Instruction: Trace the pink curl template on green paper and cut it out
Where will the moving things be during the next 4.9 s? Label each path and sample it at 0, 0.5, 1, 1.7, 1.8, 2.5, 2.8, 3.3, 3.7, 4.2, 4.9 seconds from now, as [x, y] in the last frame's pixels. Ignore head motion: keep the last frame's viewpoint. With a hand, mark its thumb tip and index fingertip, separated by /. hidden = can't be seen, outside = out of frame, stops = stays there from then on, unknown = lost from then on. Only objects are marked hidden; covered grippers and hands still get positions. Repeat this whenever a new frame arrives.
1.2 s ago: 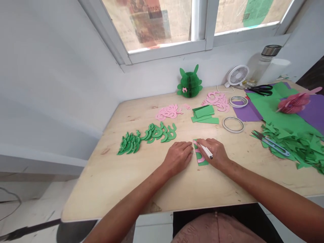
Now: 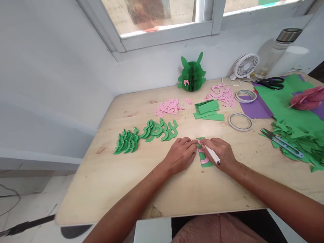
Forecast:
white pen: [210, 152] [210, 152] [210, 153] [213, 150] [219, 142] [218, 136] stops

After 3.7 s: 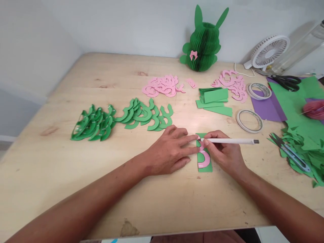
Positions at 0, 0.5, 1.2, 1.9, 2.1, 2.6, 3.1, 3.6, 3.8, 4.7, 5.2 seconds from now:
white pen: [229, 140] [230, 140] [230, 140] [231, 140] [230, 141] [231, 140] [231, 141] [232, 140] [232, 140] [233, 145] [236, 143]

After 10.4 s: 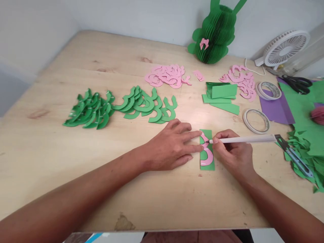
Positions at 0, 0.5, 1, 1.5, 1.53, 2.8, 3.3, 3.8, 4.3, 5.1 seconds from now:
white pen: [243, 139] [242, 139] [241, 140] [239, 141] [239, 141] [246, 137] [240, 141] [238, 143] [238, 149] [236, 150]
right hand: [214, 139]/[215, 143] [214, 139]/[215, 144] [212, 140]/[214, 146] [210, 141]/[211, 146] [210, 141]/[211, 146] [216, 136]/[216, 140] [211, 139]/[211, 141] [210, 140]/[210, 140] stops

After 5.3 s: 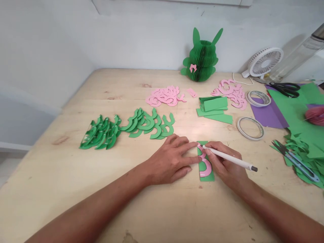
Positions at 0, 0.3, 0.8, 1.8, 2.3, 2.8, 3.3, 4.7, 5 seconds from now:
white pen: [228, 158] [231, 154] [229, 153] [229, 152] [230, 152] [228, 152] [229, 152] stops

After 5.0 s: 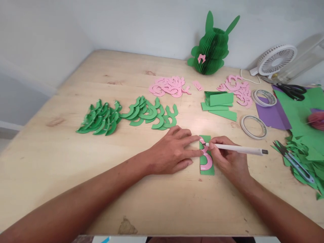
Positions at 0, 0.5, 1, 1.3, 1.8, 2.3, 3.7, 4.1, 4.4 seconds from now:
white pen: [235, 148] [237, 147] [237, 147] [237, 146] [236, 147] [233, 147] [231, 147] [242, 138] [245, 161]
left hand: [192, 160]/[204, 155] [192, 159]/[204, 155] [192, 159]/[204, 155] [192, 160]/[204, 155] [192, 159]/[204, 155] [191, 160]/[205, 155] [203, 194]/[213, 179] [209, 192]/[216, 177] [212, 202]/[218, 191]
right hand: [211, 145]/[210, 148] [212, 146]/[211, 149] [213, 146]/[212, 151] [214, 146]/[213, 150] [211, 146]/[211, 151] [208, 146]/[208, 152] [221, 145]/[214, 137] [233, 137]/[221, 134] [240, 161]/[231, 150]

